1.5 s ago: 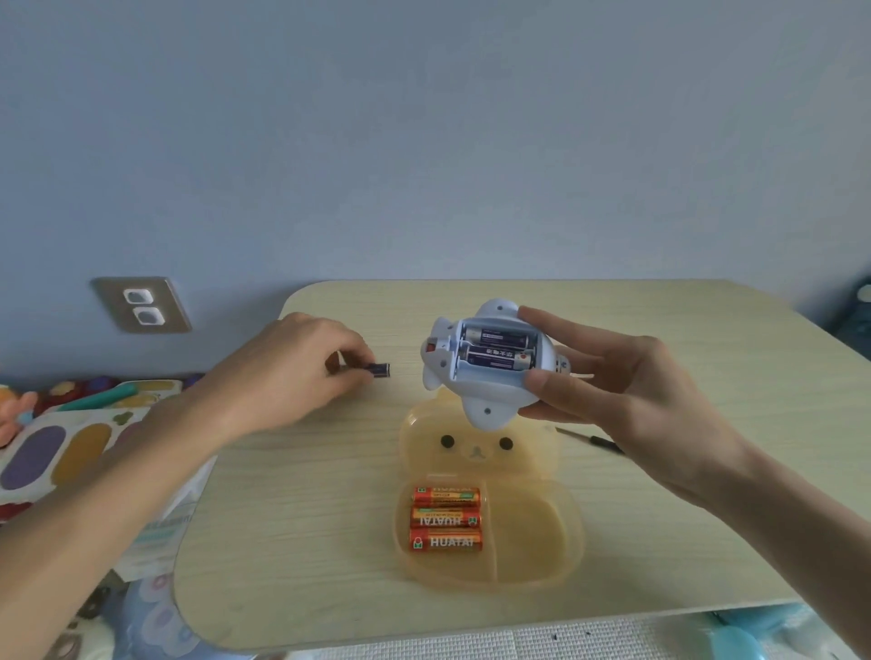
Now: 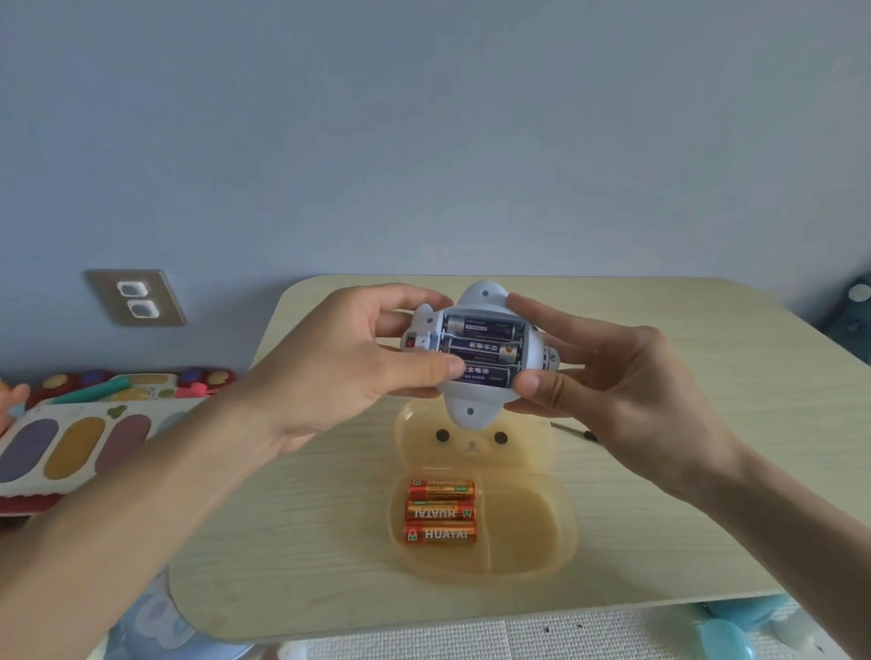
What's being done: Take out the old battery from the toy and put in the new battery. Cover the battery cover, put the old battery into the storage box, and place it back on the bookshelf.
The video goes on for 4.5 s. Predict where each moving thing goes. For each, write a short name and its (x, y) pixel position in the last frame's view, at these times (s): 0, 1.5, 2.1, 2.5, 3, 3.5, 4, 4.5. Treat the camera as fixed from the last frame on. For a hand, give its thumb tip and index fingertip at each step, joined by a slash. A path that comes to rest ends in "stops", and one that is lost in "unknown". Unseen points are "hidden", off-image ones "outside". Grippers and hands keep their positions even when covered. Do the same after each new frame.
pale blue animal toy: (479, 354) (441, 334) (438, 336) (442, 335) (442, 336) (443, 332) stops
dark blue battery: (480, 373) (447, 343) hidden hidden hidden hidden hidden hidden
pale blue battery cover: hidden (479, 277) (451, 322) (453, 323) (450, 329) (452, 323) (457, 318) (457, 318)
left hand: (454, 370)/(455, 317) (414, 349)/(422, 301) (416, 345)/(430, 298) (425, 308)/(436, 298) (415, 318)/(425, 296) (418, 340)/(424, 296) (384, 323)/(388, 302) (392, 414)/(407, 400)
right hand: (533, 387)/(515, 307) (481, 316)/(483, 253) (454, 350)/(443, 293) (455, 355)/(452, 291) (450, 356)/(449, 296) (523, 329)/(514, 302) (564, 391)/(551, 383) (554, 419)/(536, 412)

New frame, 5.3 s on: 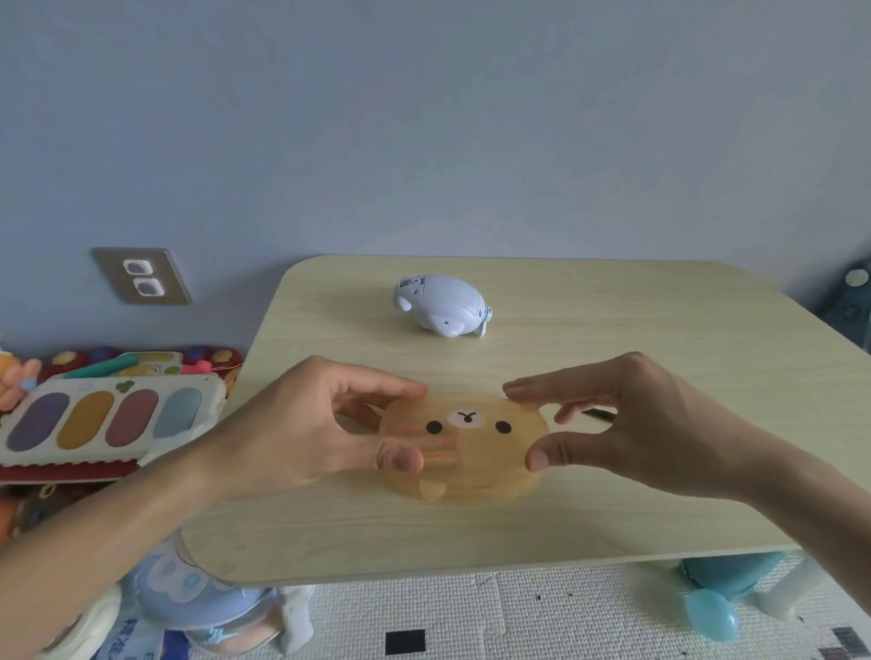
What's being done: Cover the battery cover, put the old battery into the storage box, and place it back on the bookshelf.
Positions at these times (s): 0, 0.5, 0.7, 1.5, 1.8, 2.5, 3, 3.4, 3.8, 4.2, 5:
yellow bear-face storage box: (463, 446) (465, 450) (465, 447) (406, 105) hidden hidden hidden hidden hidden hidden hidden
small black screwdriver: (596, 414) (596, 414) (596, 414) (582, 168) hidden hidden hidden hidden hidden hidden hidden
left hand: (424, 470)/(432, 390) (431, 488)/(435, 398) (456, 524)/(457, 381) (419, 197)/(399, 128) unknown
right hand: (534, 474)/(499, 396) (542, 489)/(500, 398) (591, 428)/(581, 380) (623, 165)/(623, 158) unknown

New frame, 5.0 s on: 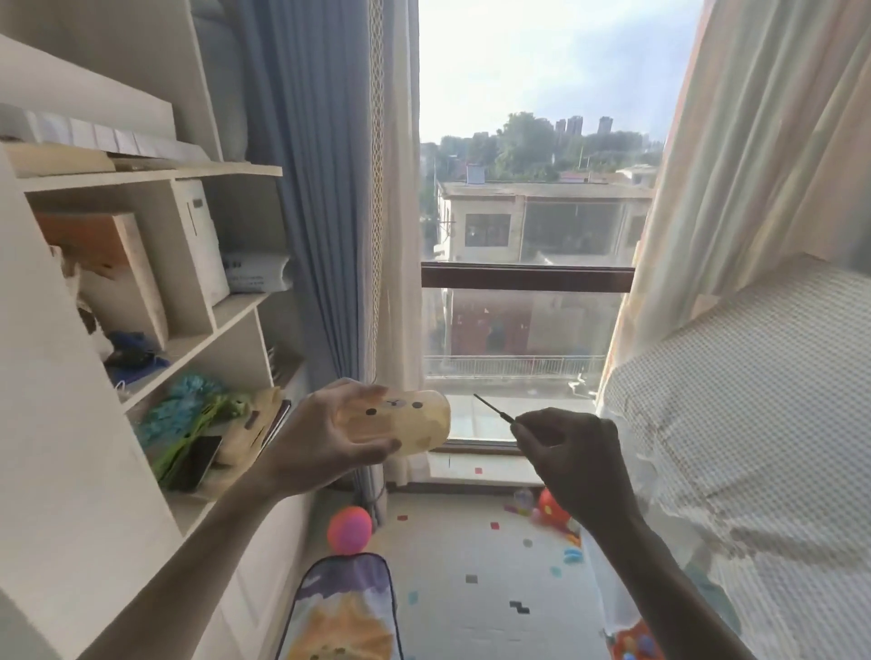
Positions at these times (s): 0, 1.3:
yellow bear-face storage box: (393, 422) (253, 283)
small black screwdriver: (504, 415) (283, 253)
left hand: (393, 442)/(385, 389) (266, 290)/(236, 277)
right hand: (521, 429)/(516, 438) (285, 252)/(286, 257)

